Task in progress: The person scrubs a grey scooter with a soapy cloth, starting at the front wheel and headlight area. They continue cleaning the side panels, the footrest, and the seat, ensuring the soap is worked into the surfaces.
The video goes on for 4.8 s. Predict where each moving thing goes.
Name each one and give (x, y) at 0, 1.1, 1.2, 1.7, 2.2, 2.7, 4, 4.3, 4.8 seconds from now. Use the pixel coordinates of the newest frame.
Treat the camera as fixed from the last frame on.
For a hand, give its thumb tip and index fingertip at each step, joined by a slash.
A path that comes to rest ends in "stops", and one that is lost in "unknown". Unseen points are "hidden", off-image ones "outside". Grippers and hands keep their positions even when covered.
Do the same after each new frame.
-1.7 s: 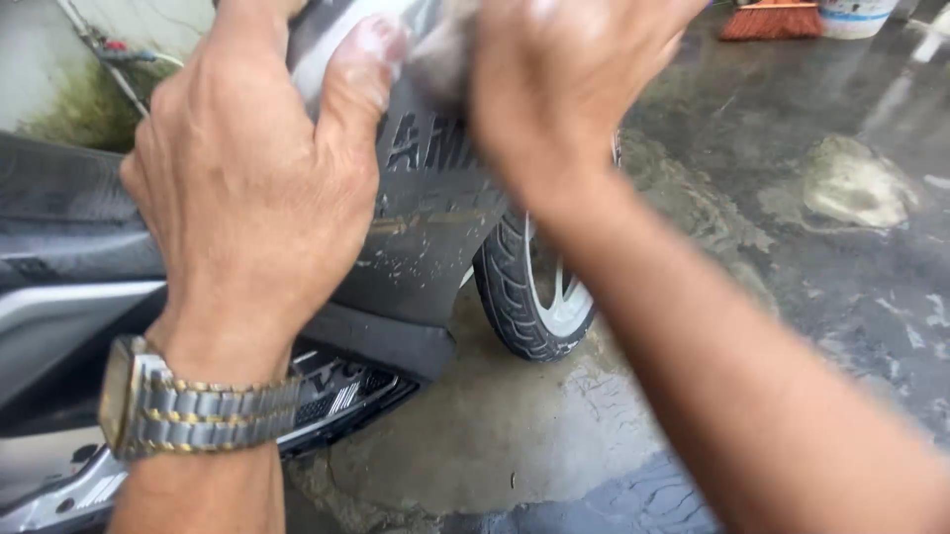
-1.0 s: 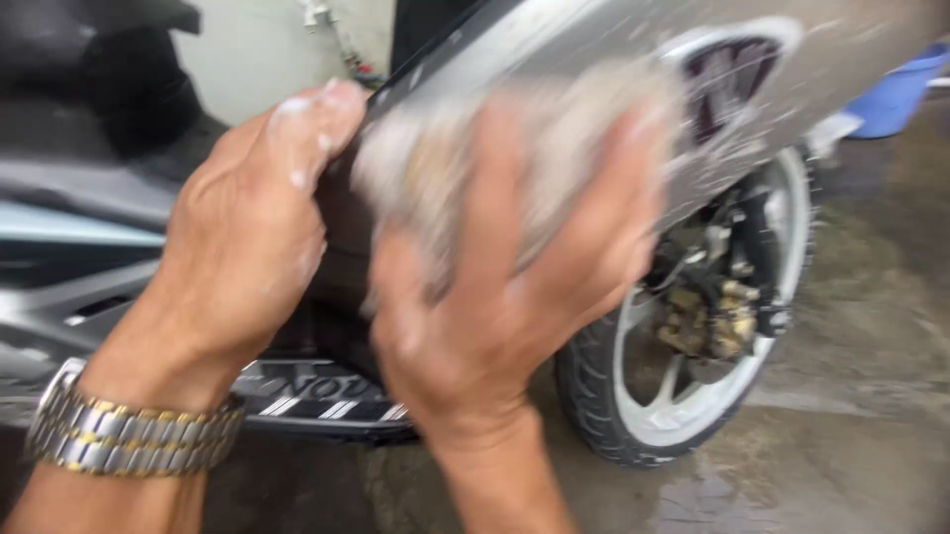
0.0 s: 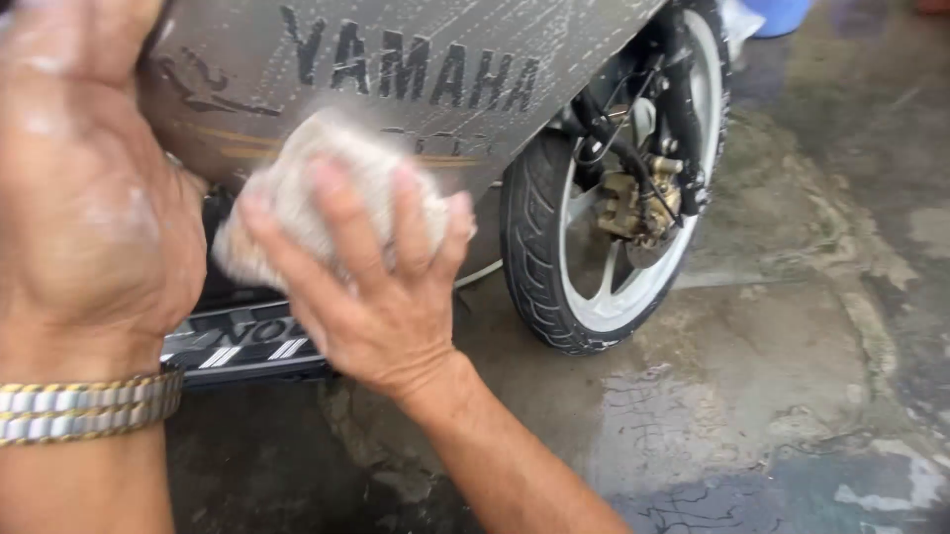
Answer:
soapy beige cloth: (338, 205) outside outside outside (442, 109) (408, 282) (417, 311) (430, 316) (402, 308)
left hand: outside outside/(185, 4) outside/(206, 18) (131, 0)/(191, 45) (120, 8)/(187, 61) (228, 121)/(207, 113) (276, 188)/(258, 184) (231, 186)/(210, 146) (230, 181)/(210, 137)
right hand: (290, 269)/(252, 215) outside (315, 36)/outside (468, 23)/outside (380, 150)/(512, 54) (386, 265)/(494, 244) (428, 306)/(480, 281) (442, 314)/(485, 283) (412, 304)/(469, 268)

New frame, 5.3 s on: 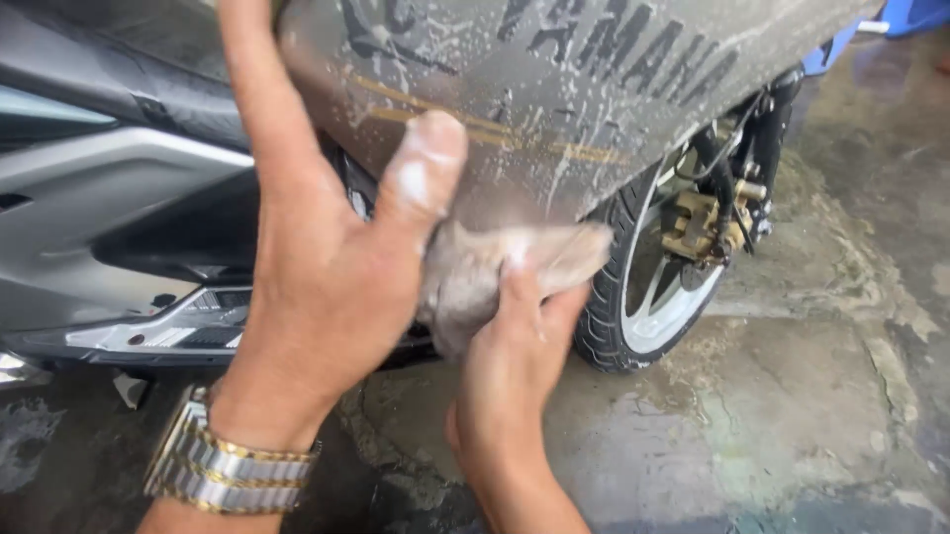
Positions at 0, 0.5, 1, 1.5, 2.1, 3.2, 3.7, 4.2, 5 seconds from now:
soapy beige cloth: (502, 270) (625, 168) (645, 117) (546, 250) (743, 9) (501, 273) (513, 256) (527, 237) (525, 308)
left hand: (442, 121)/outside (530, 212)/(512, 32) (571, 268)/(534, 76) (626, 289)/(619, 150) outside (428, 220)/(316, 108) (440, 171)/(341, 49) (344, 72)/(280, 57) (336, 181)/(345, 152)
right hand: (515, 263)/(588, 222) (540, 249)/(704, 167) (594, 124)/(780, 62) (517, 295)/(575, 268) (653, 58)/outside (491, 276)/(582, 251) (521, 180)/(604, 122) (496, 243)/(603, 216) (530, 312)/(551, 296)

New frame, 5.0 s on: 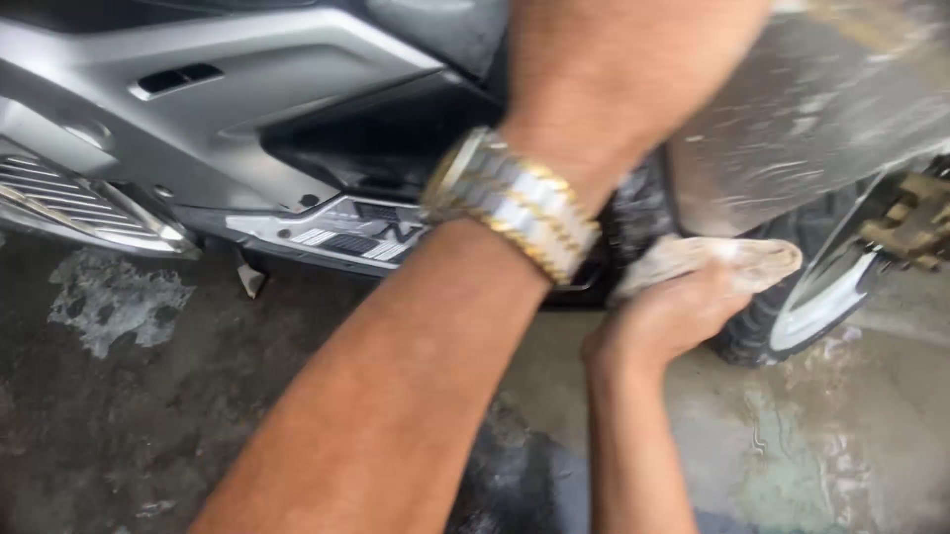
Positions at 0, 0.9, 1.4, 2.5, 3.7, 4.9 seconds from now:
soapy beige cloth: (705, 264) (475, 221) (511, 233) (311, 218) (511, 230) (445, 238)
left hand: (623, 57)/(624, 25) (380, 249)/(388, 202) (361, 283)/(373, 209) (173, 167)/(208, 169) (328, 251)/(337, 214) (327, 260)/(335, 217)
right hand: (720, 269)/(737, 257) (468, 215)/(500, 198) (504, 238)/(534, 199) (303, 222)/(320, 189) (490, 240)/(531, 215) (445, 221)/(473, 200)

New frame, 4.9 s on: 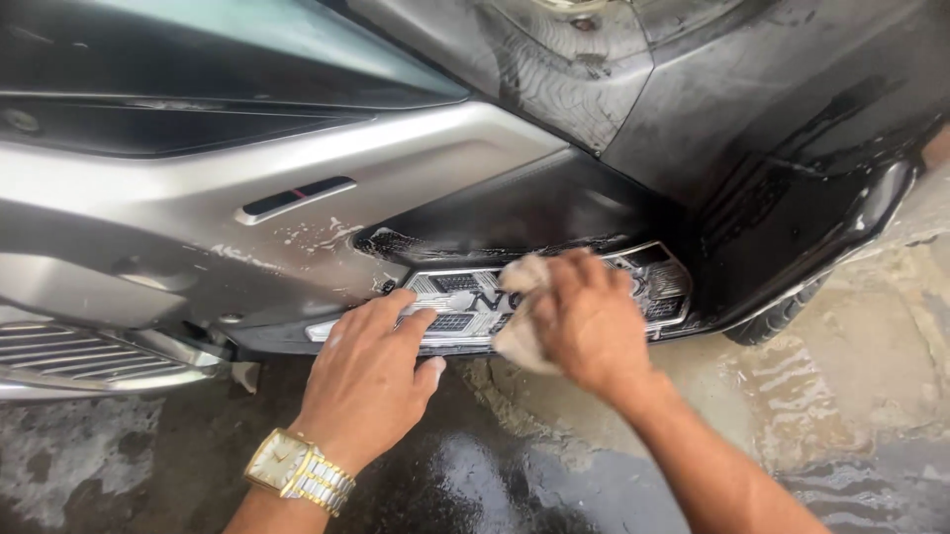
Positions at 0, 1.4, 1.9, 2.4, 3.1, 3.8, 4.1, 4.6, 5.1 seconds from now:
soapy beige cloth: (534, 307) (254, 185) (438, 27) (382, 46) (667, 55) (563, 156) (598, 187) (402, 169) (197, 277)
left hand: (436, 363)/(428, 312) (12, 274)/outside (169, 259)/(146, 181) (269, 206)/(118, 94) (379, 135)/(252, 5) (382, 178)/(305, 64) (330, 242)/(265, 141) (241, 269)/(179, 169) outside
right hand: (538, 293)/(549, 264) (177, 230)/(215, 159) (414, 115)/(533, 3) (379, 92)/outside (594, 87)/(660, 6) (514, 188)/(576, 130) (581, 183)/(668, 173) (388, 194)/(409, 164) (156, 318)/(78, 296)

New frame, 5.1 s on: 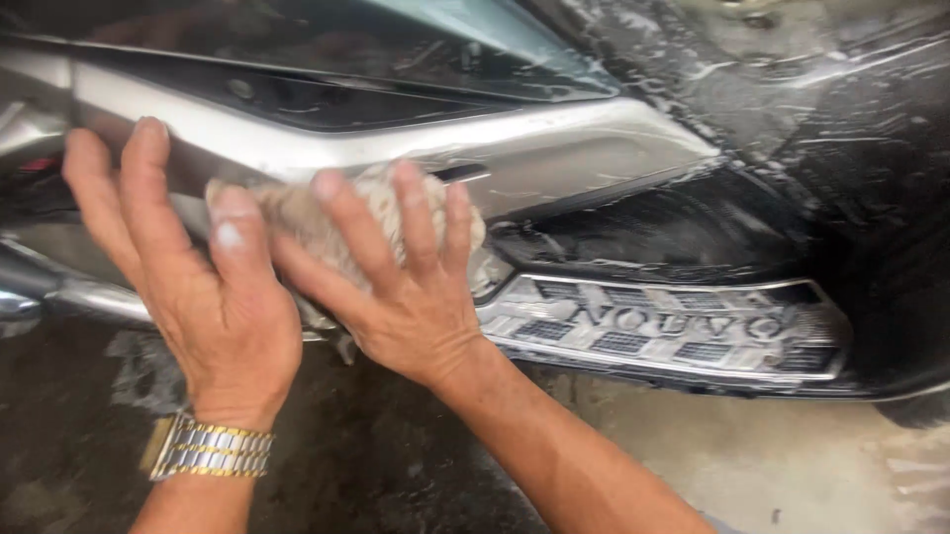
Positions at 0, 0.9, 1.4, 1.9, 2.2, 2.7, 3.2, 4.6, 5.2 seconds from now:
soapy beige cloth: (356, 230) (625, 179) (777, 289) (747, 297) (708, 309) (692, 286) (622, 318) (687, 328) (702, 327)
left hand: (226, 205)/(160, 128) (470, 220)/(341, 132) (566, 358)/(578, 282) (550, 363)/(554, 300) (552, 361)/(559, 299) (500, 272)/(521, 247) (519, 317)/(534, 281) (522, 340)/(537, 306) (522, 350)/(530, 309)
right hand: (320, 260)/(272, 228) (600, 196)/(663, 147) (733, 300)/(783, 275) (671, 313)/(772, 246) (673, 311)/(732, 271) (644, 287)/(702, 271) (618, 292)/(670, 275) (678, 313)/(721, 289) (697, 293)/(755, 264)

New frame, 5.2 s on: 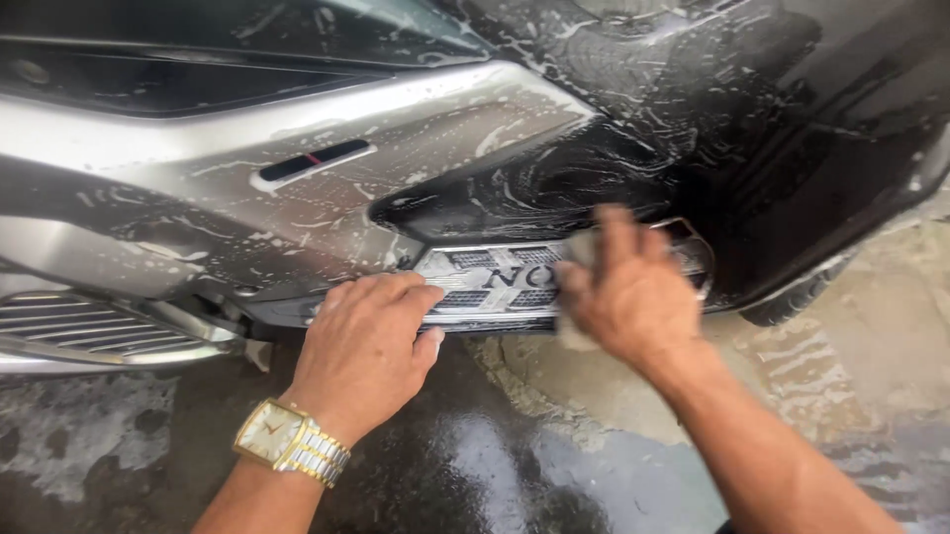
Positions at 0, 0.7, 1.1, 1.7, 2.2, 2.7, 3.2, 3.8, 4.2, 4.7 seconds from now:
soapy beige cloth: (594, 282) (644, 245) (530, 279) outside (355, 123) (205, 102) outside outside hidden hidden
left hand: (432, 334)/(435, 292) (440, 319)/(441, 282) (445, 294)/(452, 259) (468, 203)/(420, 60) (411, 190)/(371, 81) (360, 163)/outside outside unknown
right hand: (585, 251)/(630, 218) (588, 262)/(661, 220) (506, 309)/(543, 257) (382, 87)/outside (504, 155)/outside (457, 204)/outside (448, 197)/outside (421, 210)/outside (421, 213)/outside (431, 207)/outside

